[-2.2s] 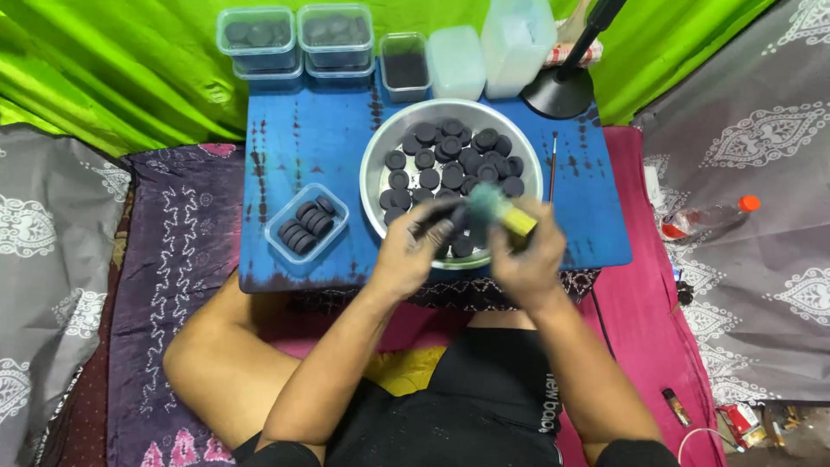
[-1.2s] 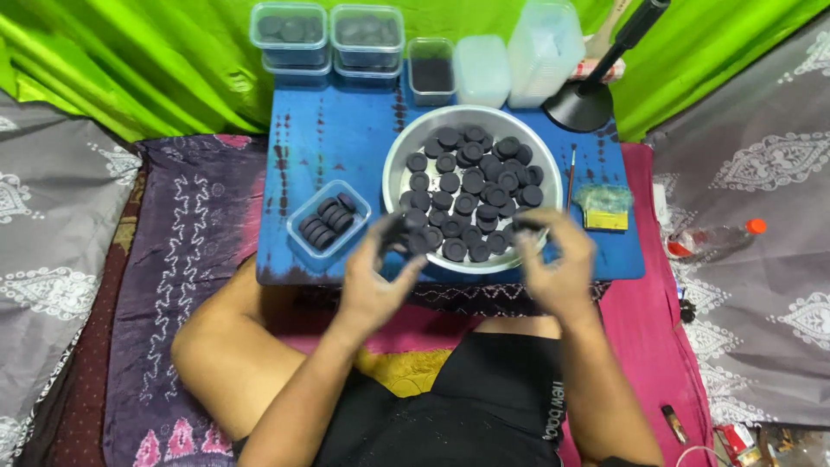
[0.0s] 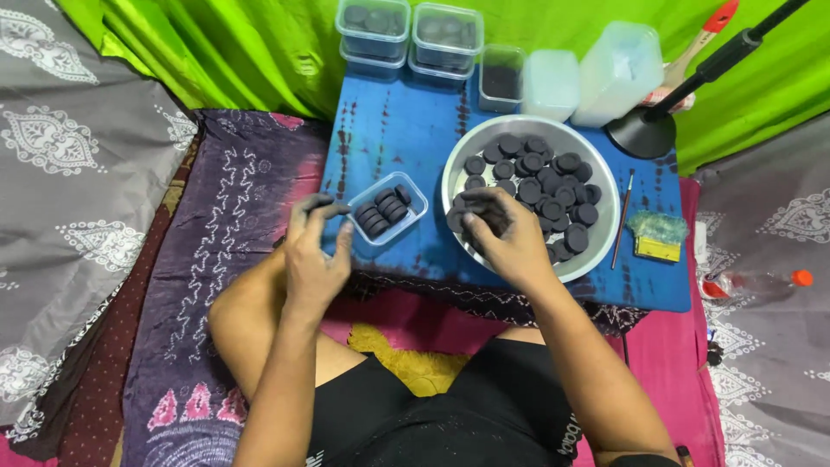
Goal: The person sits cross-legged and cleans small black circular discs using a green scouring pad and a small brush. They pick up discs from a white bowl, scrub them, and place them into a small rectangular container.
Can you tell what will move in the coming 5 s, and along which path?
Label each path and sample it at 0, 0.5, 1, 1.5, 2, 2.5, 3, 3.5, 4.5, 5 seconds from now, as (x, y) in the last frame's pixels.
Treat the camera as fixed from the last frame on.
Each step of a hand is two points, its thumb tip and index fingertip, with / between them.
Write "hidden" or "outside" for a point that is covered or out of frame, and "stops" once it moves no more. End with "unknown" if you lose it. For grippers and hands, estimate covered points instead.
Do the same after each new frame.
handful of black discs: (472, 215) (439, 194) (428, 195) (414, 199) (412, 199) (411, 199) (408, 198) (404, 198) (399, 197) (397, 197)
left hand: (348, 223)/(346, 211) (398, 246)/(396, 210) (399, 263)/(397, 219) (397, 261)/(393, 223) (396, 239)/(391, 211) (395, 244)/(396, 215) (393, 245)/(397, 215) (389, 244)/(393, 219) stops
right hand: (468, 213)/(465, 194) (433, 199)/(436, 184) (423, 202)/(425, 184) (411, 213)/(416, 197) (411, 212)/(416, 199) (410, 214)/(415, 200) (405, 210)/(410, 198) (416, 209)/(415, 202) (410, 201)/(406, 174) (424, 184)/(415, 150)

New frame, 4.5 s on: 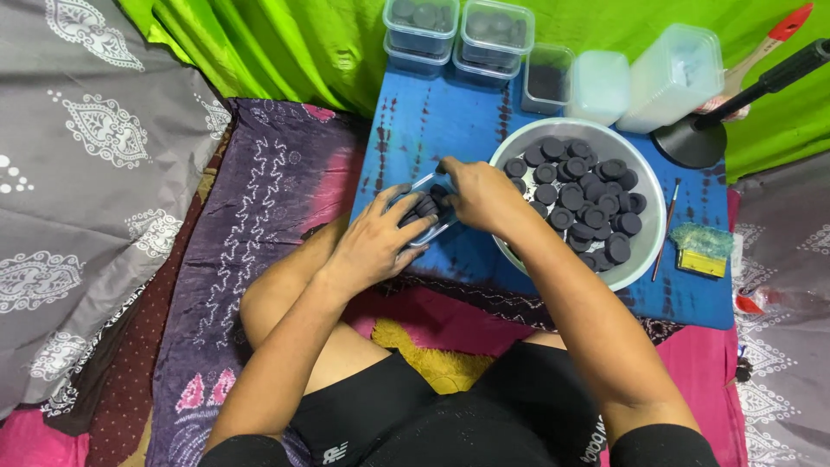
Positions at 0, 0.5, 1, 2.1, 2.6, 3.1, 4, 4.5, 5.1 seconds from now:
green scouring pad with gold holder: (702, 249) (702, 249) (702, 249) (711, 247) (707, 245) (712, 282) (748, 266) stops
thin brown-handled brush: (665, 228) (665, 228) (665, 228) (665, 228) (665, 228) (665, 228) (664, 223) (652, 254) (693, 267)
handful of black discs: hidden hidden hidden hidden (569, 215) (558, 246) (577, 225) stops
left hand: (426, 244)/(431, 222) (422, 244)/(431, 218) (447, 225)/(431, 225) (595, 222)/(613, 208) (585, 226)/(591, 198) (566, 263)/(565, 225) (591, 231)/(587, 196) (591, 225)/(587, 196) (587, 227)/(592, 204)
right hand: (449, 202)/(446, 174) (469, 186)/(462, 151) (645, 240)/(644, 245) (667, 269)/(706, 235) (690, 253)/(714, 228) (687, 287)/(720, 267) (665, 217)/(676, 218) (658, 248)/(647, 232) (657, 247)/(645, 243)

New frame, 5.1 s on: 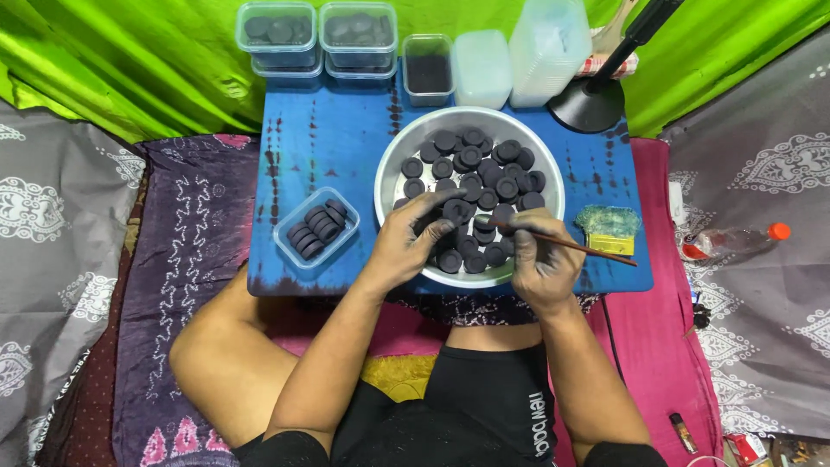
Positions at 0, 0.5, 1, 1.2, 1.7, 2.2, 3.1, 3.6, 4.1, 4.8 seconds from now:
thin brown-handled brush: (560, 241) (547, 252) (555, 251) (557, 251) (557, 253) (558, 254) (551, 261) (556, 264) (562, 266) (567, 260)
right hand: (522, 228)/(516, 224) (512, 235)/(506, 228) (519, 233)/(512, 229) (517, 237)/(508, 235) (517, 241)/(508, 239) (521, 244)/(509, 240) (521, 249)/(511, 240) (524, 248)/(515, 240) (520, 255)/(510, 250) (528, 248)/(515, 243)

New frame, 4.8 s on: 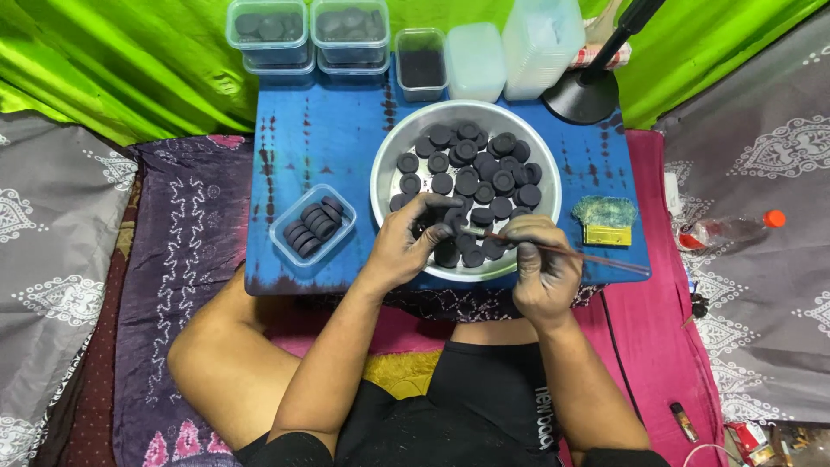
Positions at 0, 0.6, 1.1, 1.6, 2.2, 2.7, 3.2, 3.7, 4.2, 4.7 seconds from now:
green scouring pad with gold holder: (606, 221) (606, 221) (606, 221) (598, 219) (539, 44) (533, 57) (503, 81) (522, 72) (500, 85) (525, 71)
thin brown-handled brush: (563, 252) (568, 189) (568, 189) (568, 189) hidden hidden hidden hidden hidden hidden
handful of black discs: (447, 218) (447, 220) (459, 143) (461, 41) (467, 50) (456, 71) (449, 90) (461, 104) (450, 91) (467, 103)
left hand: (453, 221)/(457, 200) (456, 221)/(459, 199) (478, 149)/(473, 119) (485, 42)/(477, 20) (475, 58)/(470, 22) (448, 64)/(457, 40) (473, 92)/(470, 62) (482, 107)/(482, 81) (471, 89)/(472, 67) (485, 109)/(485, 84)
right hand: (524, 241)/(511, 236) (587, 205)/(581, 174) (672, 163)/(674, 163) (583, 254)/(594, 184) (524, 83)/(530, 19) (523, 75)/(533, 51) (490, 95)/(509, 69) (517, 82)/(539, 60) (495, 96)/(512, 73) (518, 83)/(541, 62)

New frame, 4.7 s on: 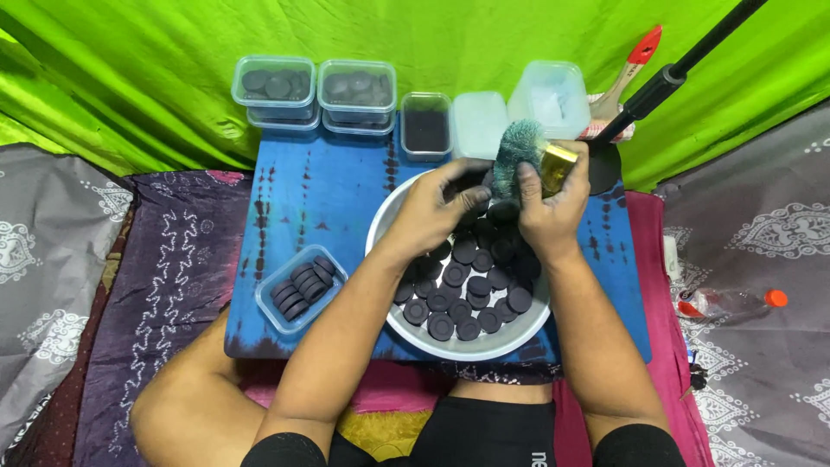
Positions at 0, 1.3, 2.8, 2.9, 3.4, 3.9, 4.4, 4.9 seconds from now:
green scouring pad with gold holder: (533, 160) (509, 175) (500, 179) (509, 173) (510, 173) (530, 158) (507, 172) (502, 178)
handful of black discs: (472, 182) (456, 166) (448, 159) (451, 162) (452, 163) (466, 171) (451, 163) (453, 165)
left hand: (491, 190)/(492, 164) (480, 173)/(475, 145) (473, 163)/(469, 137) (476, 167)/(474, 142) (477, 167)/(472, 143) (488, 179)/(483, 150) (477, 172)/(469, 145) (474, 167)/(469, 141)
right hand: (525, 166)/(549, 146) (503, 179)/(519, 162) (491, 184)/(506, 166) (499, 179)/(514, 161) (501, 182)/(519, 161) (518, 164)/(542, 144) (500, 175)/(518, 160) (498, 185)/(515, 168)

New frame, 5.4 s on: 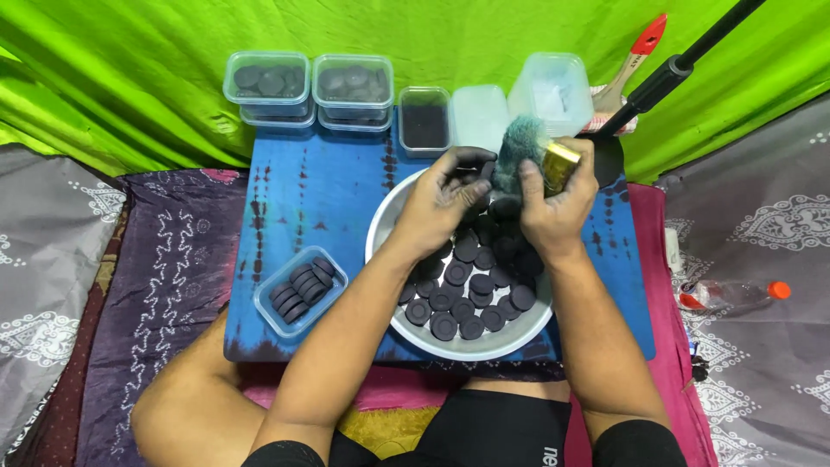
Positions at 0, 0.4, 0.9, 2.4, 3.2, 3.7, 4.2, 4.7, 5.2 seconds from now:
green scouring pad with gold holder: (534, 157) (502, 172) (532, 158) (540, 156) (519, 171) (519, 172) (530, 165) (515, 172) (519, 170)
handful of black discs: (475, 171) (453, 159) (474, 171) (475, 179) (459, 164) (458, 166) (466, 174) (458, 168) (458, 165)
left hand: (493, 183)/(488, 152) (472, 166)/(466, 137) (496, 185)/(487, 154) (498, 185)/(494, 160) (478, 168)/(464, 138) (476, 171)/(471, 148) (487, 177)/(482, 156) (476, 167)/(470, 143) (477, 166)/(462, 133)
right hand: (532, 161)/(551, 150) (500, 179)/(516, 166) (525, 161)/(547, 147) (532, 158)/(547, 143) (512, 174)/(528, 156) (509, 177)/(524, 160) (523, 167)/(540, 149) (510, 177)/(525, 165) (508, 173)/(522, 154)

